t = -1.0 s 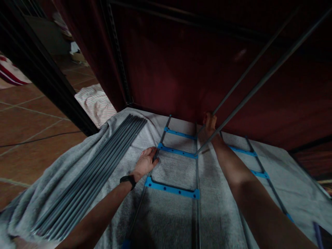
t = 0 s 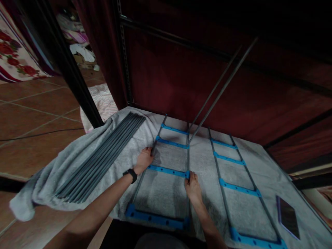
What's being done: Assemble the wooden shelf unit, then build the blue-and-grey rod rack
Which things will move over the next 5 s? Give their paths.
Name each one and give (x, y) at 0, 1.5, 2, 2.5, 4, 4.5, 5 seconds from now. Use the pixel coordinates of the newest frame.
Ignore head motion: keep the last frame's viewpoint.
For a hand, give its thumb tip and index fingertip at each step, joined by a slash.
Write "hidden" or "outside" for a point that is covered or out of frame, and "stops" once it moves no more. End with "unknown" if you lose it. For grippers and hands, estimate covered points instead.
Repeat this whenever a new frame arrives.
blue-and-grey rack side frame: (170, 158) (117, 149) (129, 137) (140, 128) stops
blue-and-grey rack side frame: (234, 174) (234, 174) (234, 174) (234, 174) (234, 174) (237, 172) (240, 169)
grey metal rod: (214, 90) (183, 137) (180, 137) stops
grey metal rod: (222, 92) (191, 156) (185, 155) (180, 155) stops
left hand: (153, 155)/(153, 149) (114, 133)/(111, 125) unknown

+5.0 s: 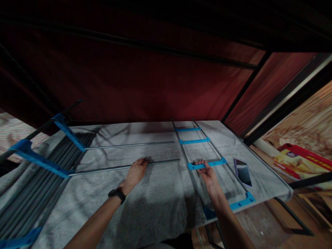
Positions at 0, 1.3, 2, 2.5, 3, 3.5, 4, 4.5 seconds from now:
blue-and-grey rack side frame: (201, 152) (195, 148) (197, 161) (197, 162) (204, 165) (206, 167) (206, 172) (208, 172)
grey metal rod: (127, 167) (127, 167) (123, 167) (121, 166) (121, 167) (119, 168) (118, 166) (116, 165)
right hand: (205, 160)/(204, 163) (194, 166)/(194, 166) (197, 184)/(197, 182) (195, 187)/(195, 184) (183, 202)/(185, 197) (184, 152)/(186, 152) stops

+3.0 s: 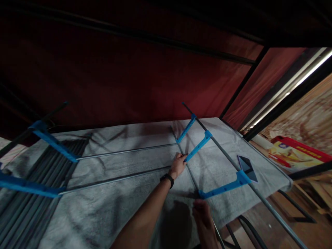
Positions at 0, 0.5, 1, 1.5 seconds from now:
blue-and-grey rack side frame: (209, 165) (213, 168) (213, 173) (215, 173)
left hand: (186, 164)/(189, 158) (186, 167)/(190, 160) (181, 167)/(184, 165) (181, 167)/(185, 167)
right hand: (195, 208)/(196, 201) (191, 154)/(192, 153) stops

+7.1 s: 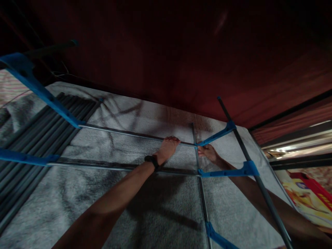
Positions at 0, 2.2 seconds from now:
right hand: (196, 147)/(198, 148) (200, 139)/(196, 145)

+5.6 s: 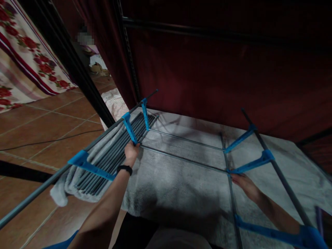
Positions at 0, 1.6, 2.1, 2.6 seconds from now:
blue-and-grey rack side frame: (115, 144) (112, 148) (111, 151) hidden
left hand: (139, 144)/(137, 144) (151, 132)/(149, 128) (150, 130)/(149, 129) unknown
right hand: (232, 174)/(232, 174) (232, 157)/(230, 152) unknown

